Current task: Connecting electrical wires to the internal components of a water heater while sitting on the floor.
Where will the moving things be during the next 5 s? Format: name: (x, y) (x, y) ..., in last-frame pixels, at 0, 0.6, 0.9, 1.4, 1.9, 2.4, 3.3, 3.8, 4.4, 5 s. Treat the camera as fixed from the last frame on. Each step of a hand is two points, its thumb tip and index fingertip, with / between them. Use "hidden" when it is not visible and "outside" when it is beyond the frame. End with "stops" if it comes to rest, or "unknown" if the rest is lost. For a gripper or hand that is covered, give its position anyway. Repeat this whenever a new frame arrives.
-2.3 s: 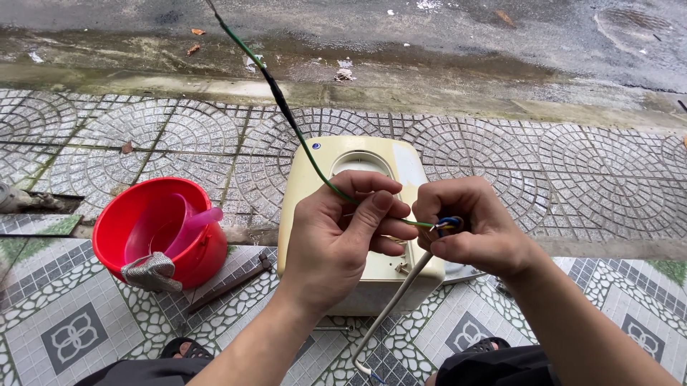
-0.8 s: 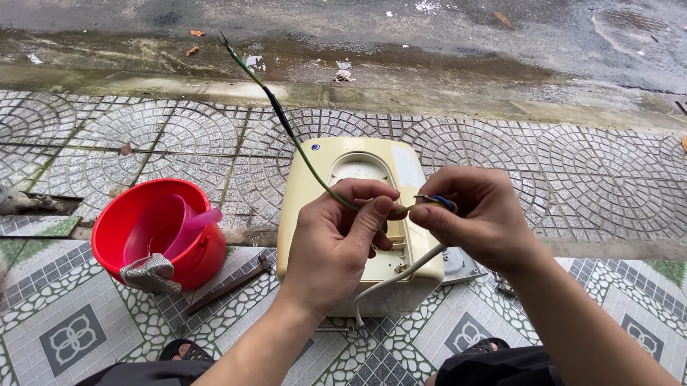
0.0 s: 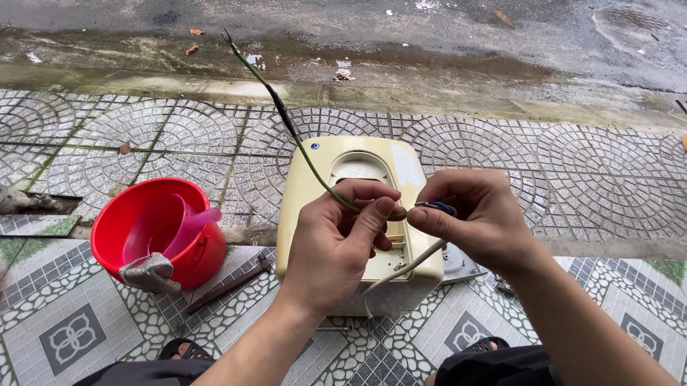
white power cable with green-yellow ground wire: (423, 206) (419, 256) (417, 255) (417, 256) (417, 259) (418, 260) (423, 267) (404, 240) (389, 227) (386, 245)
left hand: (391, 202)/(396, 199) (408, 223)/(411, 221) (410, 225)/(412, 223) (409, 226)/(413, 224) (413, 228)/(412, 227) (414, 229)/(414, 230) (411, 228)/(407, 225) (394, 202)/(393, 203) (325, 169)/(361, 181) (357, 186)/(383, 203)
right hand: (409, 216)/(420, 220) (398, 227)/(433, 242) (399, 227)/(435, 245) (400, 229)/(440, 245) (397, 232)/(441, 246) (396, 234)/(446, 245) (399, 239)/(433, 242) (395, 257)/(400, 247) (394, 240)/(412, 265) (399, 254)/(381, 259)

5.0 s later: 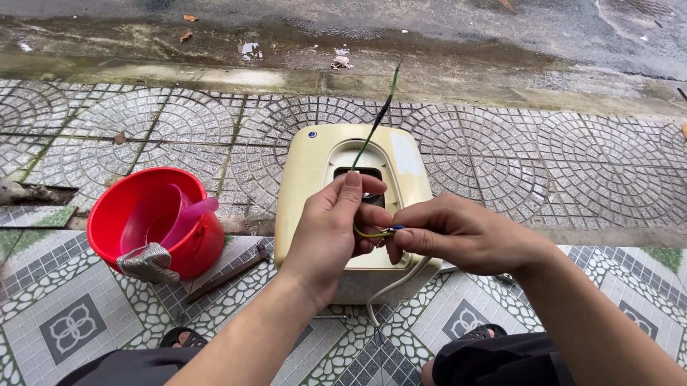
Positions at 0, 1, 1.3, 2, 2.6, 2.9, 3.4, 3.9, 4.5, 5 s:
white power cable with green-yellow ground wire: (384, 233) (388, 216) (391, 218) (361, 219) (374, 227) (375, 230) (375, 231) (369, 232) stops
left hand: (355, 173)/(382, 190) (343, 171)/(378, 182) (365, 183)/(382, 185) (402, 214)/(402, 202) (417, 226)/(419, 218) (420, 232)/(421, 223) (421, 233)/(420, 222) (422, 230)/(420, 221) (420, 222)/(416, 224) (420, 228)/(415, 224)
right hand: (398, 241)/(379, 247) (396, 218)/(403, 237) (401, 219)/(408, 243) (402, 216)/(405, 247) (392, 234)/(403, 261) (400, 240)/(400, 262) (398, 238)/(393, 260) (403, 245)/(388, 266) (387, 249)/(378, 257) (387, 251)/(367, 243)

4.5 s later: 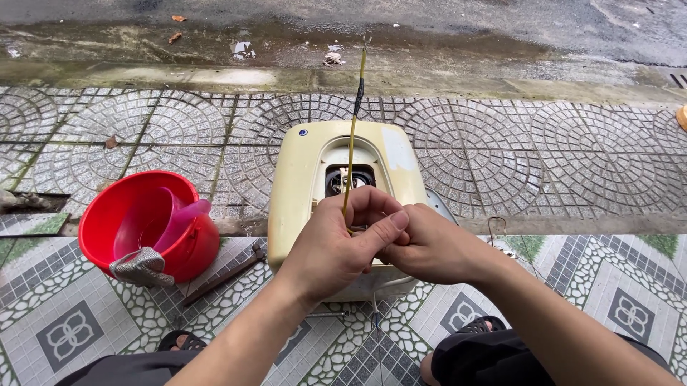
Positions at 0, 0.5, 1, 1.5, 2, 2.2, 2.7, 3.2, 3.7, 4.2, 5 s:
white power cable with green-yellow ground wire: (354, 229) (354, 229) (355, 230) (364, 224) (366, 223) (366, 223) (366, 223) (366, 225) (371, 226) (371, 226) (371, 233)
left hand: (405, 218)/(402, 220) (407, 224)/(402, 220) (406, 217)/(402, 229) (408, 219)/(395, 239) (410, 221)/(395, 240) (410, 223)/(396, 240) (410, 221)/(395, 241) (409, 220)/(394, 241) (409, 220)/(394, 243) (408, 218)/(395, 243) (364, 174)/(392, 207)
right hand: (376, 246)/(368, 254) (375, 248)/(355, 241) (366, 245)/(354, 238) (366, 256)/(354, 236) (368, 259)/(362, 245) (368, 259)/(364, 249) (370, 262)/(373, 257) (371, 264)/(380, 266) (369, 266)/(381, 268) (365, 267)/(380, 263) (349, 242)/(397, 250)

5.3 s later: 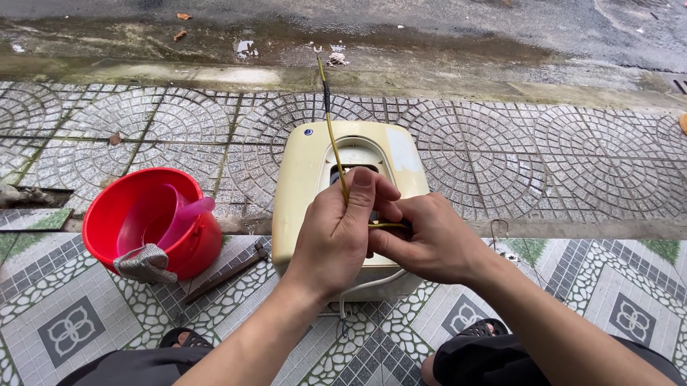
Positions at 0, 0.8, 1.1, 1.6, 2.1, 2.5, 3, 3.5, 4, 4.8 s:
white power cable with green-yellow ground wire: (386, 225) (381, 221) (382, 212) (380, 203) (396, 200) (376, 208) (373, 183) (354, 198) (355, 199) (365, 197)
left hand: (364, 168)/(397, 198) (378, 184)/(390, 218) (375, 187)/(392, 209) (357, 203)/(385, 195) (369, 222)/(393, 215) (346, 207)/(363, 204) (353, 194)/(348, 186) (357, 202)/(364, 195) (358, 199)/(358, 195) (378, 210)/(378, 185)
right hand: (360, 233)/(401, 245) (378, 192)/(406, 244) (383, 175)/(399, 236) (387, 162)/(388, 214) (396, 149)/(406, 197) (375, 193)/(385, 209) (387, 174)/(374, 194) (362, 200)/(343, 214) (357, 197)/(362, 227) (370, 177)/(371, 232)

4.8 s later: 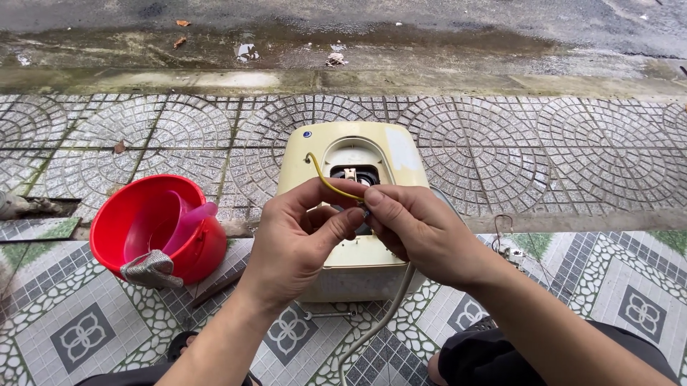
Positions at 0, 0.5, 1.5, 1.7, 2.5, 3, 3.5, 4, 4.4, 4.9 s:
left hand: (373, 212)/(372, 187) (368, 217)/(363, 200) (355, 193)/(340, 197) (355, 195)/(341, 200) (345, 192)/(330, 200) (348, 195)/(334, 194) (352, 194)/(338, 187) stops
right hand: (363, 179)/(366, 233) (368, 191)/(378, 241) (368, 192)/(361, 239) (360, 196)/(363, 245) (347, 247)/(353, 244) (354, 219)/(357, 241) (358, 199)/(369, 250) (353, 215)/(360, 244) (360, 203)/(369, 249) (361, 202)/(371, 252)

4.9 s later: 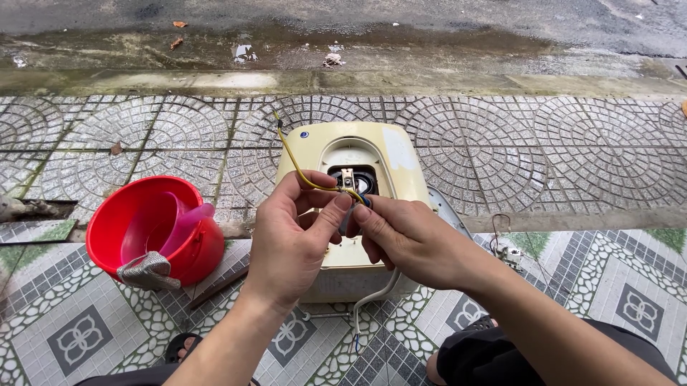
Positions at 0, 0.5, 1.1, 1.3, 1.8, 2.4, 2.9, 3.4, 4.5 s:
white power cable with green-yellow ground wire: (355, 195) (355, 195) (355, 196) (355, 197) (358, 199) (359, 204) (352, 213) (350, 211) (353, 195)
left hand: (348, 195)/(337, 186) (346, 196)/(337, 187) (349, 198)/(341, 189) (350, 198)/(341, 190) (352, 203)/(346, 193) (353, 208)/(348, 198) (361, 210)/(359, 211) (357, 206)/(357, 208) (343, 189)/(344, 190)
right hand: (356, 202)/(367, 252) (354, 215)/(355, 242) (357, 215)/(357, 243) (358, 214)/(358, 244) (357, 215)/(370, 252) (351, 224)/(364, 251) (347, 231)/(361, 258) (346, 227)/(360, 254) (358, 206)/(345, 185)

